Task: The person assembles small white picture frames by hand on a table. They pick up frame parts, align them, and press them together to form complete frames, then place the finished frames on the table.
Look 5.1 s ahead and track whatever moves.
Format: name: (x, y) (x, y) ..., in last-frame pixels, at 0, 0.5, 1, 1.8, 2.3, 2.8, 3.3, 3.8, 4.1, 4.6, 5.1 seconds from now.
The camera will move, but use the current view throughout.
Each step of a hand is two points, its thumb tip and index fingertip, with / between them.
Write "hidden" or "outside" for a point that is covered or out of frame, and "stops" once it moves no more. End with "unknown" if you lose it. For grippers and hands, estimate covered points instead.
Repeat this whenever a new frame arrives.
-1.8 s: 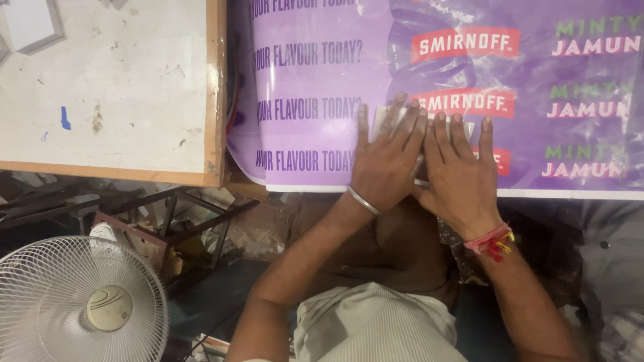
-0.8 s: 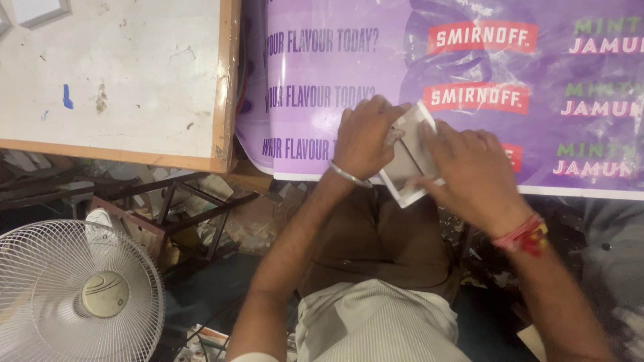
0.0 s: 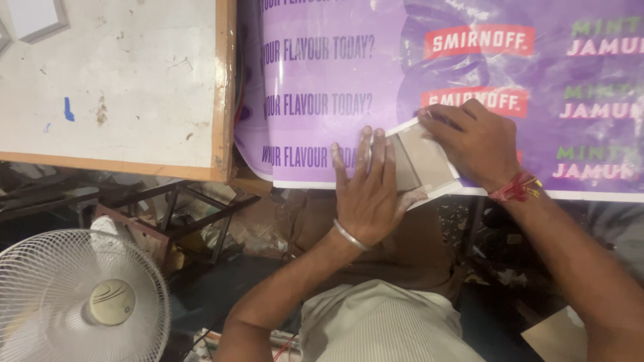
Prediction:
small white frame with grey cardboard insert: (413, 166) (410, 172) (370, 137) (393, 160) (390, 168) (387, 169) (392, 165) (387, 162) (387, 161) (391, 176) (388, 179)
left hand: (424, 193)/(387, 142) (420, 200)/(373, 140) (370, 146)/(321, 110) (388, 137)/(402, 59) (397, 136)/(423, 58) (398, 140)/(415, 61) (424, 141)/(441, 79) (356, 149)/(358, 83) (351, 144)/(362, 93) (360, 158)/(359, 135) (352, 163)/(335, 158)
right hand: (424, 137)/(420, 118) (429, 133)/(430, 124) (418, 187)/(428, 188) (420, 145)/(433, 133) (416, 156)/(424, 132) (412, 159)/(417, 134) (420, 153)/(405, 92) (415, 147)/(406, 123) (416, 145)/(405, 122) (416, 147)/(400, 142) (412, 149)/(394, 141)

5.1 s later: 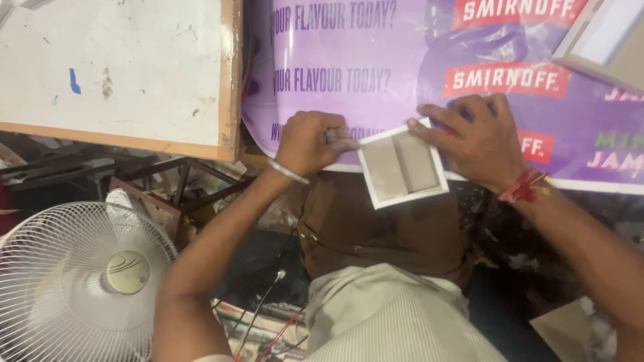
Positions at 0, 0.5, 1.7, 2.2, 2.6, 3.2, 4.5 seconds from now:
small white frame with grey cardboard insert: (402, 164) (386, 155) hidden hidden hidden hidden hidden
small white frame with white window in grey insert: (607, 40) (607, 40) (467, 138) (470, 127) (460, 142) (449, 152) (414, 162)
left hand: (365, 146)/(347, 139) (383, 205)/(399, 120) (429, 105)/(434, 50) (445, 100)/(482, 69) (452, 120)/(457, 84) (446, 168)/(428, 110) (384, 142)/(362, 92)
right hand: (430, 133)/(411, 123) (414, 142)/(413, 132) (450, 144)/(480, 72) (479, 137)/(505, 84) (464, 139)/(483, 94) (449, 193)/(467, 120) (415, 215)/(421, 180)

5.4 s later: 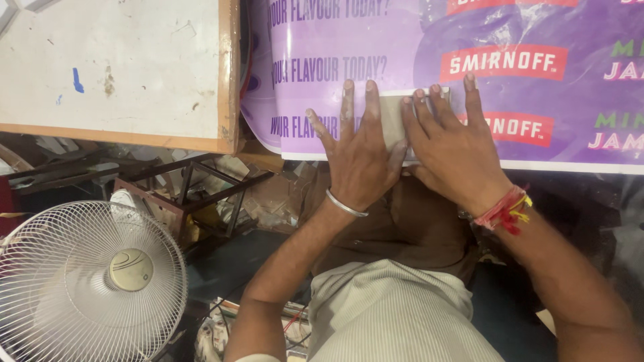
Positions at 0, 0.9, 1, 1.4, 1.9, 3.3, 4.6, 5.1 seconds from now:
small white frame with white window in grey insert: (404, 128) (410, 126) (415, 127) (419, 129) (415, 129) (412, 135) (400, 133) (402, 134)
left hand: (400, 142)/(379, 96) (387, 137)/(350, 92) (389, 130)/(378, 90) (402, 111)/(415, 92) (378, 107)/(372, 93) (362, 112)/(358, 111) (377, 122)/(351, 119) (350, 142)/(335, 142)
right hand: (415, 167)/(408, 101) (399, 168)/(422, 98) (396, 176)/(422, 102) (440, 161)/(431, 62) (442, 164)/(430, 85) (438, 171)/(426, 91) (408, 146)/(434, 108) (403, 140)/(432, 100)

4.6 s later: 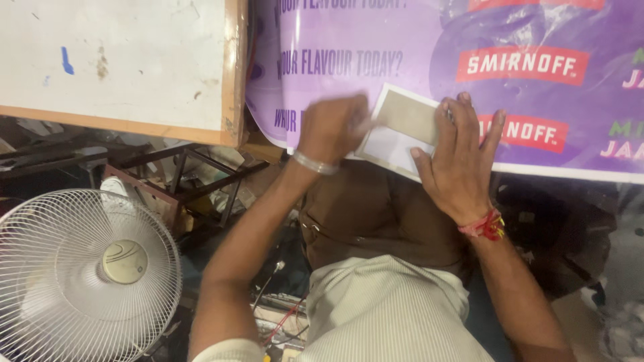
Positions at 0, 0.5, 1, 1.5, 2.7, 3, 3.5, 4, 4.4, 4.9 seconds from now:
small white frame with grey cardboard insert: hidden hidden (603, 64) (603, 64) (600, 57) (548, 75) (428, 146) (422, 143) (422, 139) (413, 124)
left hand: (385, 122)/(359, 118) (357, 141)/(341, 139) (378, 118)/(376, 91) (394, 135)/(390, 98) (464, 64)/outside (448, 154)/(438, 85) (408, 105)/(430, 95) (426, 163)/(388, 111) (434, 161)/(418, 109) (394, 154)/(363, 117)
right hand: (415, 148)/(444, 111) (411, 141)/(442, 102) (400, 197)/(400, 184) (409, 179)/(417, 95) (556, 101)/(613, 63) (498, 122)/(510, 117) (418, 202)/(447, 119) (431, 178)/(437, 101) (443, 167)/(439, 102) (396, 217)/(435, 157)

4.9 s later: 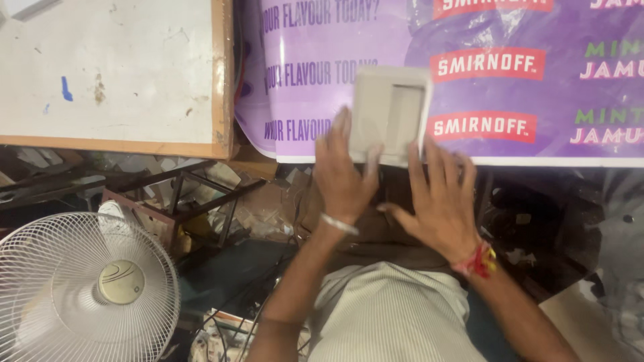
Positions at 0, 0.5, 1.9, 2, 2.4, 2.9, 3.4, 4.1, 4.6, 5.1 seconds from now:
small white frame with grey cardboard insert: (390, 115) (410, 123) (419, 138) (413, 140) (414, 140) (410, 137) (397, 135) (402, 138) (396, 135) (393, 136)
left hand: (377, 148)/(343, 113) (393, 109)/(420, 60) (365, 77)/(367, 57) (384, 98)/(391, 62) (425, 163)/(389, 105) (387, 148)/(358, 111) (375, 125)/(365, 96) (373, 115)/(366, 89) (357, 115)/(353, 85) (357, 134)/(340, 92)
right hand: (385, 210)/(417, 148) (424, 170)/(412, 84) (412, 183)/(438, 114) (412, 186)/(430, 114) (410, 178)/(426, 112) (399, 177)/(428, 103) (405, 179)/(407, 98) (403, 175)/(409, 100) (400, 178)/(406, 101) (400, 179)/(406, 98)

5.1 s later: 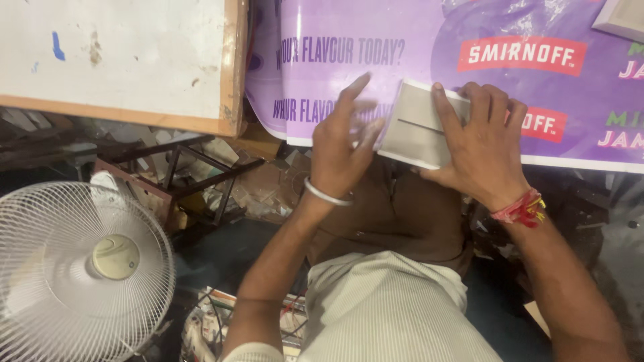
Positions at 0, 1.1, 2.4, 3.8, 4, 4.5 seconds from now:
left hand: (387, 122)/(375, 75) (377, 145)/(388, 112) (395, 98)/(384, 82) (377, 178)/(404, 157) (387, 183)/(425, 168) (405, 79)/(393, 79)
right hand: (422, 172)/(441, 87) (414, 172)/(402, 118) (401, 164)/(410, 114) (404, 157)/(416, 121) (412, 161)/(414, 119) (408, 166)/(414, 119)

